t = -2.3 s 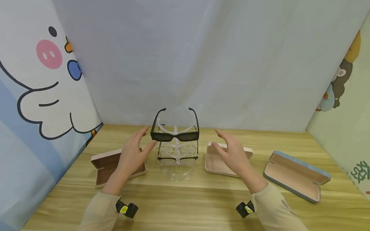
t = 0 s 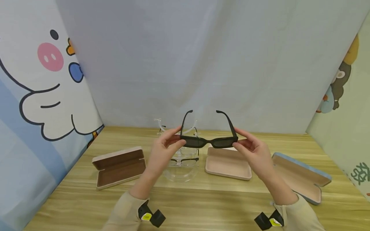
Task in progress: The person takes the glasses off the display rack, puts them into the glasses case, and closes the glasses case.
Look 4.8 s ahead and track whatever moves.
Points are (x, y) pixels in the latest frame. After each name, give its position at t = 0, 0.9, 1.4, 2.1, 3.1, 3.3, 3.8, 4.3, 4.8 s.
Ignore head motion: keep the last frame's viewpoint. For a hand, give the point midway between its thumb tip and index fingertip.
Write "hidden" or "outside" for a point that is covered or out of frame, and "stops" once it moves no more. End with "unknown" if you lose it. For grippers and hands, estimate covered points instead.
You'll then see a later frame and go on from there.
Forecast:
black sunglasses: (209, 142) (223, 149) (229, 150) (239, 156) (254, 164) (259, 165) (271, 172) (285, 176) (294, 178)
left hand: (182, 132) (199, 143) (206, 145) (216, 151) (228, 153) (232, 154) (241, 160) (252, 162) (261, 164)
right hand: (229, 135) (239, 141) (245, 143) (254, 152) (268, 164) (275, 166) (284, 174) (299, 178) (307, 183)

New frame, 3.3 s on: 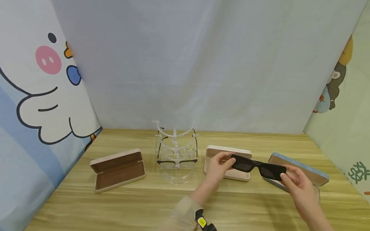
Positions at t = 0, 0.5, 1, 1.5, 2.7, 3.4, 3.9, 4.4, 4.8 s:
black sunglasses: (257, 166) (269, 172) (283, 177) (292, 178) (292, 181) (291, 182) (291, 182) (291, 182) hidden
blue glasses case: (301, 173) (301, 173) (301, 173) (301, 173) (301, 173) (296, 176) (293, 178) stops
left hand: (230, 155) (239, 161) (250, 163) (259, 165) (265, 168) (267, 162) (267, 161) (266, 160) (265, 166)
right hand: (273, 167) (282, 174) (297, 178) (305, 183) (311, 185) (310, 173) (307, 177) (306, 179) (304, 185)

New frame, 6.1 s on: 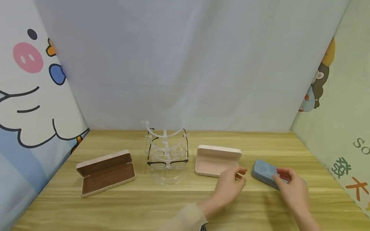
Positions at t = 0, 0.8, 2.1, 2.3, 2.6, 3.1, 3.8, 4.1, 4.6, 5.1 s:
thin metal-frame glasses: (167, 151) (167, 151) (167, 151) (167, 152) (167, 152) (168, 150) (172, 152) (178, 154) (184, 151) (189, 149)
left hand: (240, 171) (192, 167) (148, 149) (149, 150) (149, 151) (148, 149) (149, 153) (152, 154) (158, 148) (163, 146)
right hand: (268, 168) (224, 164) (182, 145) (180, 148) (180, 148) (184, 145) (192, 147) (197, 148) (205, 145) (208, 146)

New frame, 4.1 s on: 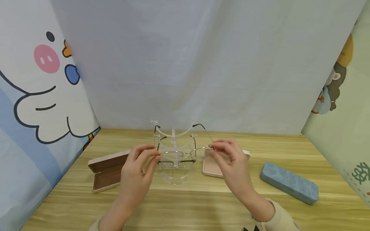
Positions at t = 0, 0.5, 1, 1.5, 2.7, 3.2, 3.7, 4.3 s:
thin metal-frame glasses: (187, 153) (193, 150) (198, 149) (202, 150) (226, 152) (231, 154) (230, 161) (228, 167)
left hand: (161, 152) (167, 147) (171, 145) (177, 144) (201, 145) (209, 148) (210, 155) (210, 160)
right hand: (206, 147) (213, 145) (217, 146) (221, 146) (242, 148) (247, 152) (245, 156) (241, 161)

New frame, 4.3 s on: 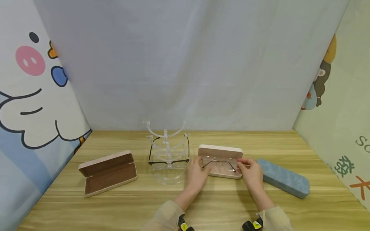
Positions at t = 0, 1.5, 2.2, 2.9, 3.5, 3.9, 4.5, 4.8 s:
left hand: (203, 159) (200, 147) (201, 148) (198, 149) (200, 153) (200, 154) stops
right hand: (233, 159) (235, 152) (234, 151) (234, 156) (234, 156) (235, 157) stops

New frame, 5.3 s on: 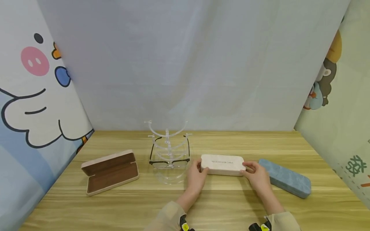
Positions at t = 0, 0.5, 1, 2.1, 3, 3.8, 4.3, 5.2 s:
black half-rim glasses: (170, 163) (170, 163) (170, 163) (170, 163) (172, 167) (177, 169) (183, 175) (184, 177)
left hand: (201, 161) (199, 165) (177, 163) (155, 157) (155, 164) (155, 167) (159, 172) (160, 172)
right hand: (236, 164) (235, 159) (214, 156) (183, 155) (187, 159) (194, 161) (201, 165) (203, 168)

